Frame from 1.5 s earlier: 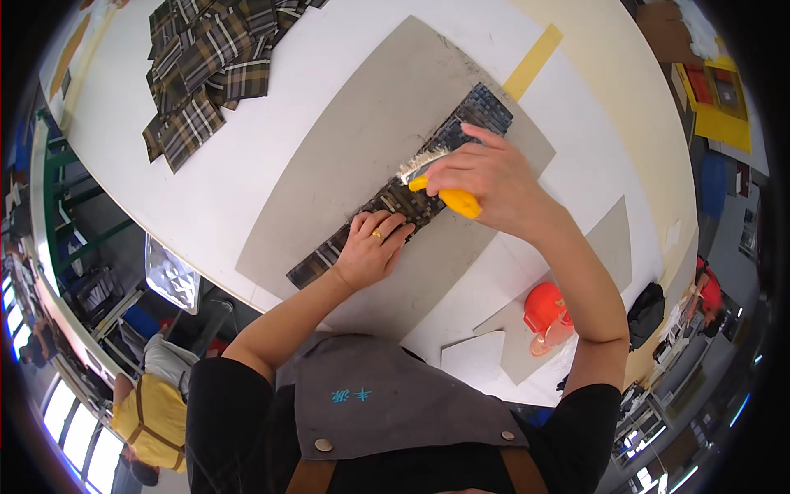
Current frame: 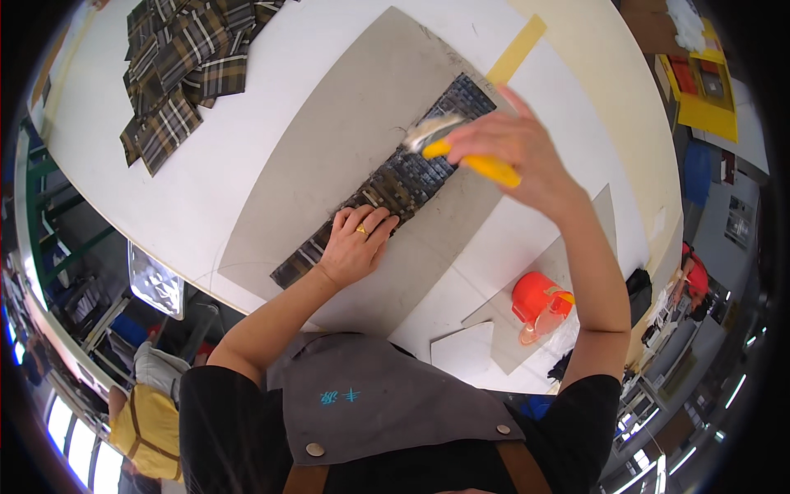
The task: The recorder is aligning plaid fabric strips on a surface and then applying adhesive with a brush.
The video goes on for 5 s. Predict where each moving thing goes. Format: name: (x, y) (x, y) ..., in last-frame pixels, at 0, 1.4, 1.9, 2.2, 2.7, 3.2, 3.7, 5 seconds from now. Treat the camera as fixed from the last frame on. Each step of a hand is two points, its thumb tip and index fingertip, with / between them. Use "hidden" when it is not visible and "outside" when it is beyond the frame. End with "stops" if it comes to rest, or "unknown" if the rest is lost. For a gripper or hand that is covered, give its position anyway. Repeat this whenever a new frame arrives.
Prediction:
yellow-handled glue brush: (454, 151) (506, 146) (406, 208) (398, 192) (441, 209) (466, 193) (448, 215) (388, 247)
left hand: (383, 238)/(396, 221) (369, 245)/(381, 230) (369, 246)/(382, 230) (372, 246)/(383, 229) (374, 242)/(374, 229) (385, 240)/(384, 224) (345, 253)/(350, 236) (352, 259)/(348, 237)
right hand: (482, 145)/(466, 144) (522, 153)/(501, 158) (436, 202)/(416, 207) (428, 187)/(406, 192) (473, 203)/(449, 211) (484, 197)/(468, 202) (464, 227)/(463, 220) (420, 237)/(400, 248)

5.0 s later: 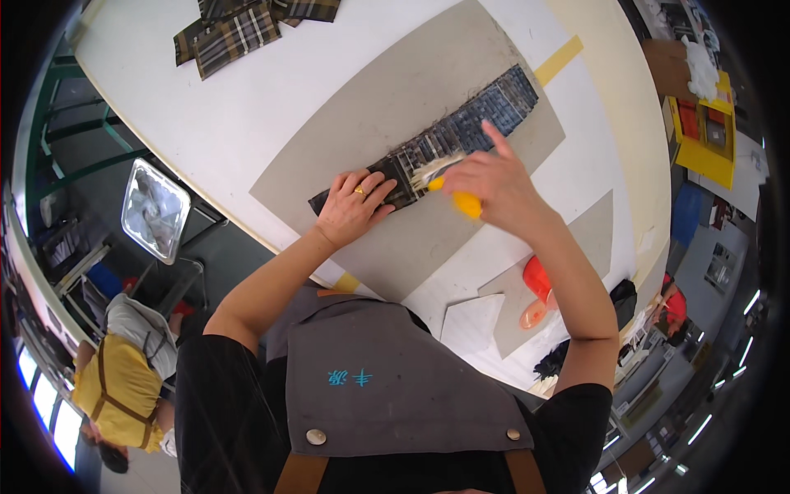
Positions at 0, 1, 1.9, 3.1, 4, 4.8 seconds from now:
yellow-handled glue brush: (446, 186) (442, 151) (495, 159) (527, 324) (498, 370) (440, 250)
white paper sheet: (472, 324) (472, 324) (472, 324) (478, 327) (459, 314) (361, 227)
left hand: (390, 206)/(393, 182) (392, 207)/(390, 186) (390, 204)/(395, 184) (376, 209)/(386, 186) (423, 319)/(439, 278) (352, 176)/(367, 144)
right hand: (475, 182)/(458, 187) (451, 159)/(442, 155) (511, 167)/(494, 169) (519, 314)/(518, 306) (485, 355)/(489, 353) (411, 232)/(422, 237)

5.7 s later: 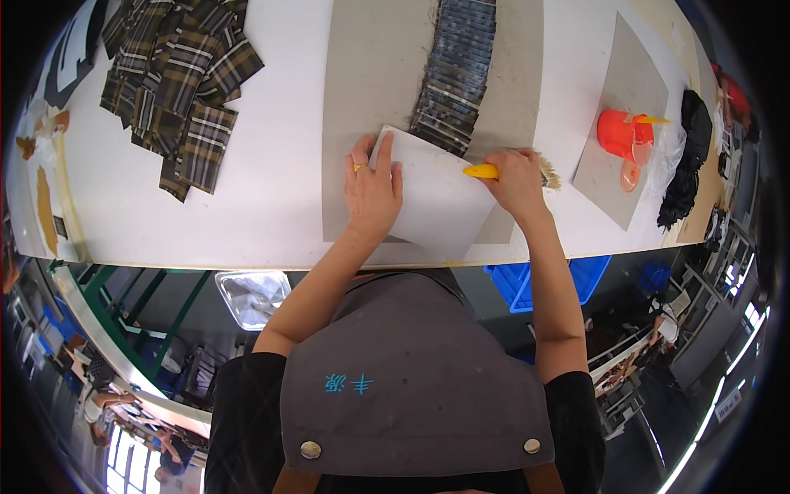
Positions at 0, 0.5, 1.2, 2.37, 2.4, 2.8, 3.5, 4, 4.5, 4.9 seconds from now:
yellow-handled glue brush: (507, 172) (509, 173) (512, 174) (461, 109) (459, 101) (435, 133) (432, 92) (483, 148) (493, 45) (455, 49)
left hand: (395, 167)/(389, 135) (414, 179)/(417, 151) (426, 189)/(432, 161) (433, 187)/(430, 162) stops
right hand: (477, 174)/(487, 170) (481, 173)/(489, 168) (485, 174)/(489, 171) (471, 133)/(457, 128) (471, 128)/(455, 124) (440, 128)/(435, 123) (433, 105)/(432, 97) (496, 125)/(481, 125) (502, 54)/(490, 52) (466, 55)/(456, 53)

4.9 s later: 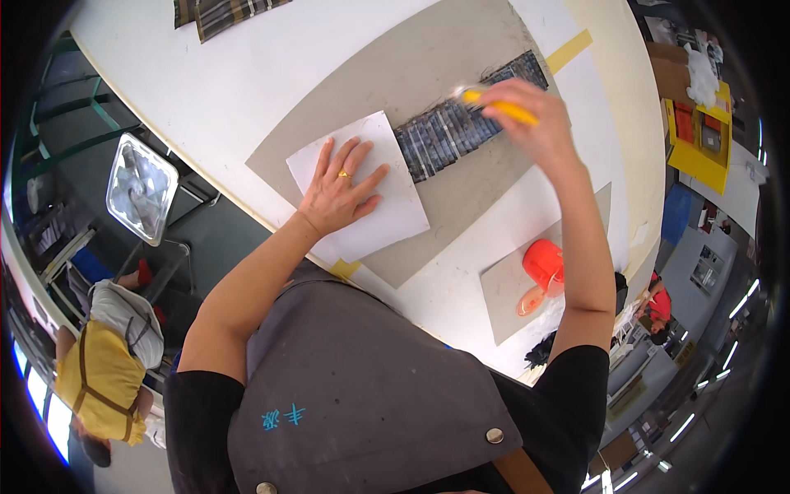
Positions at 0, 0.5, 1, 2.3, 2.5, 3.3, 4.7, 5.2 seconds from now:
yellow-handled glue brush: (490, 104) (455, 168) (436, 160) (511, 112) (537, 96) (564, 86) (537, 110) (472, 108)
right hand: (493, 115)/(489, 107) (462, 178)/(451, 173) (430, 162)/(432, 155) (515, 123)/(512, 118) (537, 103)/(536, 97) (566, 93)/(566, 90) (545, 118)/(542, 112) (478, 122)/(464, 113)

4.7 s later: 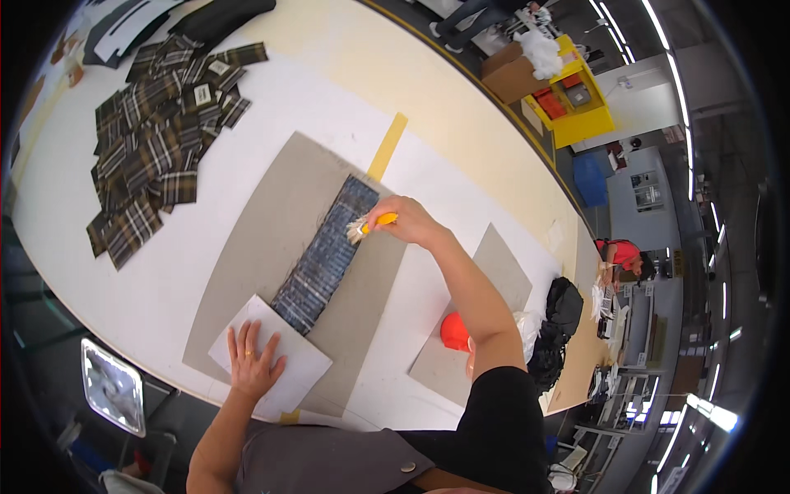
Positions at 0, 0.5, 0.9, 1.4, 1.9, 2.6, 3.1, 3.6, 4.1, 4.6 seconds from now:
yellow-handled glue brush: (372, 225) (314, 260) (298, 281) (313, 342) (319, 328) (325, 319) (304, 306) (366, 263) (520, 348) (474, 339)
left hand: (280, 360)/(276, 338) (282, 355)/(278, 332) (286, 352)/(282, 329) (288, 352)/(282, 330) (288, 353)/(281, 331) (287, 355)/(281, 332) (288, 354)/(283, 331) (287, 352)/(278, 327) (269, 342)/(245, 312) (227, 308)/(219, 295)
right hand: (381, 226)/(376, 224) (324, 268)/(310, 268) (303, 285)/(294, 283) (324, 345)/(311, 342) (340, 322)/(324, 325) (326, 324)/(323, 316) (299, 309)/(302, 301) (359, 268)/(364, 260) (523, 344)/(522, 344) (474, 362)/(483, 358)

